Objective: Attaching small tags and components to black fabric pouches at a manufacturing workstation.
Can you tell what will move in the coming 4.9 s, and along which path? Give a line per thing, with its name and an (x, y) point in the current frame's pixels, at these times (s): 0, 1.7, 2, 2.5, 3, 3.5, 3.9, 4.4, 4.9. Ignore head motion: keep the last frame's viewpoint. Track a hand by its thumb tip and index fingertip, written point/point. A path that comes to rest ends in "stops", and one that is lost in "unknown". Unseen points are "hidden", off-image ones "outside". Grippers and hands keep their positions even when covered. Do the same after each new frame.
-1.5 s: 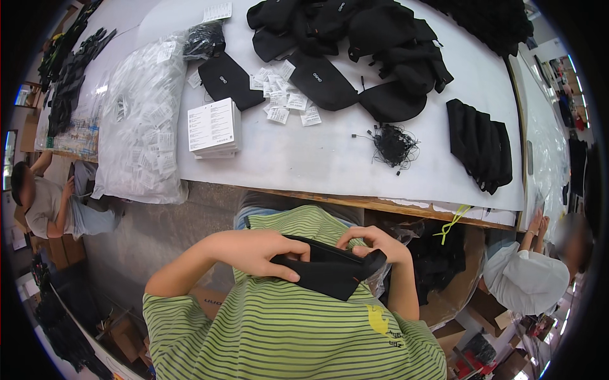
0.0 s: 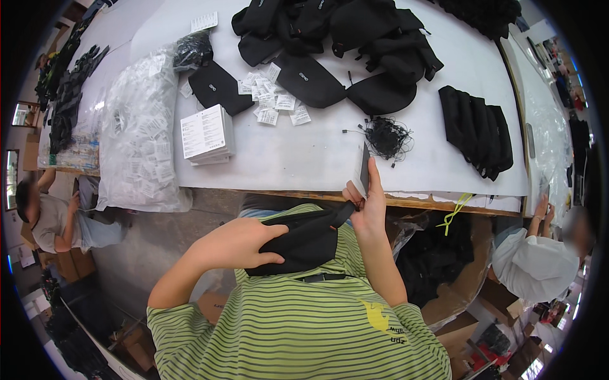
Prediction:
black zippered fabric pouch: (297, 242) (318, 196) (303, 163) (310, 171) (327, 199) (302, 186) (282, 174) (285, 177) (296, 168)
left hand: (285, 263)/(280, 239) (314, 167)/(314, 152) (285, 163)/(279, 140) (318, 169)/(319, 153) (344, 192)/(345, 179) (309, 160)/(319, 162) (289, 145)/(301, 148) (293, 147)/(303, 147) (290, 150)/(307, 150)
right hand: (374, 158)/(362, 170) (340, 207)/(349, 198) (339, 194)/(347, 184) (374, 171)/(349, 173) (374, 155)/(382, 149) (337, 201)/(341, 192) (319, 230)/(321, 221) (320, 221)/(324, 214) (330, 208)/(306, 181)

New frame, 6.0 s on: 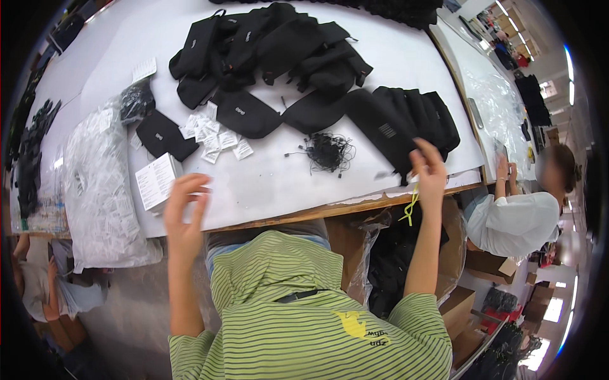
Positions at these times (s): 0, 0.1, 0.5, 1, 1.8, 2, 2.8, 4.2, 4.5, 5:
black zippered fabric pouch: (383, 131) (445, 109) (446, 107) (441, 111) (436, 115) stops
black and white hang tag card: (155, 180) (155, 180) (155, 180) (157, 178) (140, 179) (148, 183) (183, 197) (292, 223) (285, 228) (294, 231)
black tag fastener string: hidden hidden hidden hidden hidden hidden (352, 139) (315, 216) (320, 207) (316, 217)
left hand: (204, 195)/(205, 182) (164, 185)/(155, 169) (167, 190)/(138, 176) (165, 189)/(134, 174) (146, 188)/(131, 178) (152, 191)/(137, 178) (190, 196)/(173, 178) (296, 227)/(297, 212) (296, 228)/(291, 217) (293, 238)/(295, 217)
right hand: (412, 153)/(414, 142) (458, 135)/(465, 127) (448, 129)/(453, 112) (437, 127)/(448, 131) (323, 170)/(324, 166) (320, 171)/(324, 169) (367, 132)/(367, 133) (311, 218)/(315, 214) stops

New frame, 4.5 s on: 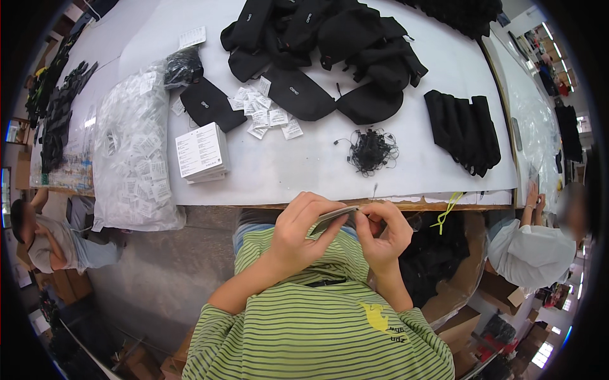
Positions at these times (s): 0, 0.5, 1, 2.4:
black and white hang tag card: (335, 217) (342, 221) (338, 224) (329, 227)
black tag fastener string: (368, 200) (361, 211) (354, 218) (343, 232)
left hand: (341, 218)/(340, 206) (335, 227)/(343, 207) (334, 228)/(342, 215) (299, 120)/(289, 107)
right hand: (355, 212)/(363, 210) (355, 211)/(363, 210) (354, 218)/(360, 212) (337, 238)/(336, 233)

